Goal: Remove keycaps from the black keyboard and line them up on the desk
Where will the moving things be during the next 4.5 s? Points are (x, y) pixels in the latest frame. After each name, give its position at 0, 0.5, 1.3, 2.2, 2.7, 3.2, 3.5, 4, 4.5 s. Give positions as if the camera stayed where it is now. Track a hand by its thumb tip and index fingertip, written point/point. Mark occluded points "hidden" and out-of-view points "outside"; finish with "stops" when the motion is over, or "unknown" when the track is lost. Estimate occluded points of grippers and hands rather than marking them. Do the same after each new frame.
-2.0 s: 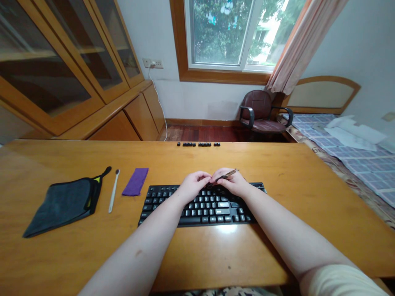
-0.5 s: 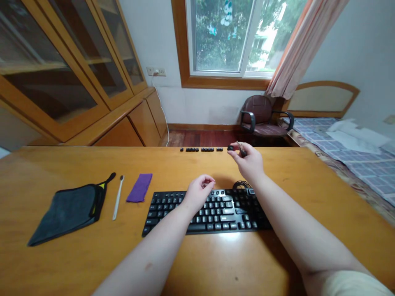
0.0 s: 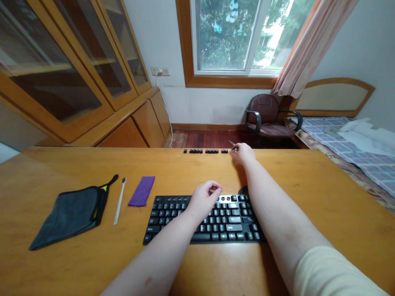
black keyboard: (211, 218) (211, 218) (211, 218) (213, 220) (211, 221) (204, 227) stops
wire keycap puller: (235, 147) (232, 149) (231, 148) (242, 174) (233, 183) (226, 190) (227, 192) (225, 190) (238, 178)
left hand: (221, 191)/(221, 192) (221, 191)/(222, 192) (221, 191)/(222, 192) (232, 211)/(233, 198) (228, 213)/(227, 194) (227, 207)/(225, 198) (227, 205)/(225, 202) (224, 203)/(224, 203) (227, 205)/(227, 199)
right hand: (233, 152)/(233, 150) (230, 153)/(231, 151) (230, 153)/(230, 150) (234, 177)/(234, 177) (229, 188)/(231, 192) (221, 195)/(222, 199) (221, 200)/(222, 201) (219, 195)/(221, 194) (227, 181)/(230, 189)

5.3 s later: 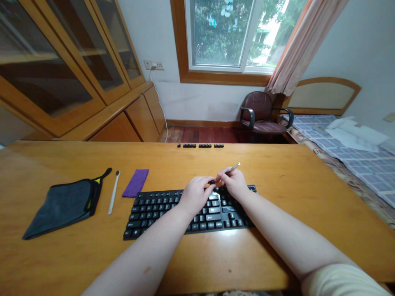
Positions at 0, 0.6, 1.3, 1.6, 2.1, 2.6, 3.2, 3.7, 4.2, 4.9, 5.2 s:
wire keycap puller: (228, 171) (227, 176) (220, 180) (233, 155) (232, 142) (231, 141) (244, 133) (232, 172) (227, 175) (225, 179) (227, 180)
black keycap: (212, 182) (210, 179) (210, 179) (224, 159) (228, 146) stops
left hand: (213, 185)/(216, 180) (211, 177)/(211, 177) (210, 177)/(207, 175) (208, 174)/(209, 176) (209, 176)/(208, 177) (210, 176)/(208, 177) (211, 178)/(210, 178) (225, 205)/(228, 194) (226, 216)/(232, 196) (223, 225)/(231, 197) (222, 228)/(230, 198)
right hand: (217, 173)/(218, 180) (216, 177)/(213, 181) (210, 183)/(207, 178) (224, 162)/(224, 158) (227, 149)/(228, 146) (226, 148)/(226, 145) (240, 133)/(237, 137) (228, 170)/(227, 174) (222, 178)/(222, 181) (220, 184)/(220, 187) (221, 187)/(222, 189)

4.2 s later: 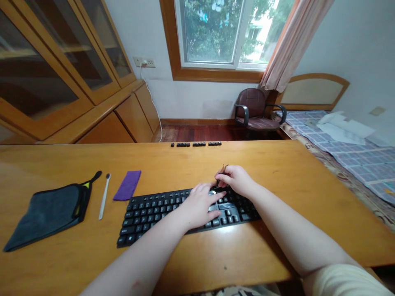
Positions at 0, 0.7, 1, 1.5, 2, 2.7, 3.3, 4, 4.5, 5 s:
wire keycap puller: (221, 173) (219, 177) (221, 179) (219, 177) (222, 177) (228, 172) (228, 172) (227, 179) stops
black keycap: hidden hidden hidden hidden hidden (218, 187) (214, 183) (208, 186) (206, 182) (206, 182)
left hand: (220, 214)/(226, 194) (218, 224)/(225, 195) (217, 227)/(224, 196) (223, 224)/(228, 195) (223, 224)/(228, 196) (223, 223)/(228, 195) (215, 192)/(213, 178) (209, 187)/(211, 183) (209, 185)/(211, 179) (211, 182)/(211, 180)
right hand: (215, 177)/(216, 179) (214, 183)/(214, 185) (215, 186)/(216, 187) (213, 185)/(216, 184) (215, 182)/(218, 184) (219, 175)/(221, 181) (218, 177)/(220, 181) (215, 182)/(214, 188) (216, 183)/(210, 182) (217, 184)/(211, 182)

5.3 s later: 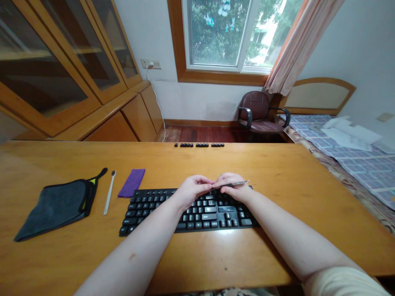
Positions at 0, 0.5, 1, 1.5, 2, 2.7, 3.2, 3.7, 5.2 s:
wire keycap puller: (231, 184) (229, 180) (230, 179) (234, 147) (233, 146) (232, 147) (232, 147) (231, 147) (228, 175)
black keycap: (209, 186) (211, 183) (220, 174) (230, 146) stops
left hand: (213, 187)/(210, 184) (212, 183)/(202, 181) (215, 184)/(209, 181) (214, 182)/(211, 182) (215, 183)/(211, 182) (215, 184)/(211, 183) (215, 184)/(212, 182) (215, 183)/(211, 183) (225, 212)/(230, 194)
right hand: (221, 192)/(213, 188) (227, 178)/(218, 175) (222, 177)/(220, 171) (230, 148)/(231, 146) (229, 146)/(230, 143) (228, 147)/(229, 144) (228, 146)/(228, 143) (228, 146)/(228, 143) (222, 173)/(225, 178)

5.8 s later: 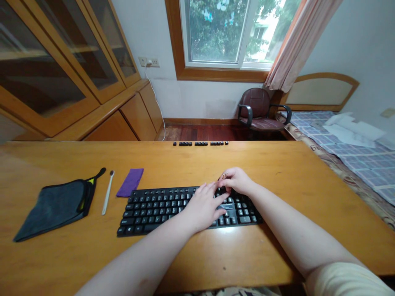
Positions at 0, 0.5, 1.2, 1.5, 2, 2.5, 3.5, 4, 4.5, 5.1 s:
wire keycap puller: (223, 177) (223, 177) (221, 182) (224, 174) (232, 175) (236, 168) (230, 183) (230, 181) (230, 186) (224, 185)
black keycap: hidden hidden hidden hidden (222, 189) (221, 182) (208, 186) (207, 182) (207, 180) (213, 182)
left hand: (225, 213)/(229, 194) (226, 213)/(230, 194) (225, 213)/(230, 195) (225, 213)/(230, 193) (226, 213)/(229, 193) (219, 196)/(218, 182) (215, 190)/(213, 183) (214, 186)/(214, 179) (207, 178)/(208, 177) (211, 182)/(211, 174)
right hand: (217, 184)/(220, 186) (221, 184)/(220, 184) (217, 191)/(218, 190) (217, 180)/(220, 183) (223, 176)/(229, 183) (224, 170)/(230, 181) (218, 187)/(216, 190) (219, 183)/(212, 183) (218, 190)/(211, 186) (215, 188)/(210, 180)

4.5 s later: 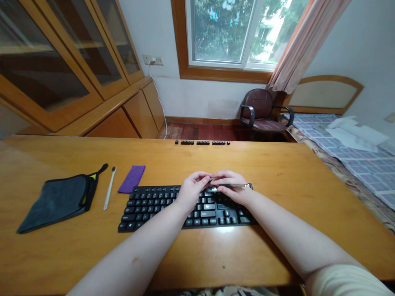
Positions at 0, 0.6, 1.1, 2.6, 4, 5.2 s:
wire keycap puller: (231, 186) (225, 184) (242, 166) (236, 141) (250, 140) (230, 176)
black keycap: (209, 178) (215, 181) (229, 161) (232, 143) stops
left hand: (209, 177)/(210, 176) (213, 181)/(213, 173) (205, 174)/(212, 175) (204, 172)/(213, 178) (213, 180)/(217, 182) (228, 214)/(233, 193)
right hand: (219, 189)/(212, 185) (216, 187)/(212, 179) (230, 166)/(230, 161) (233, 144)/(234, 142) (246, 139)/(242, 143) (223, 178)/(226, 183)

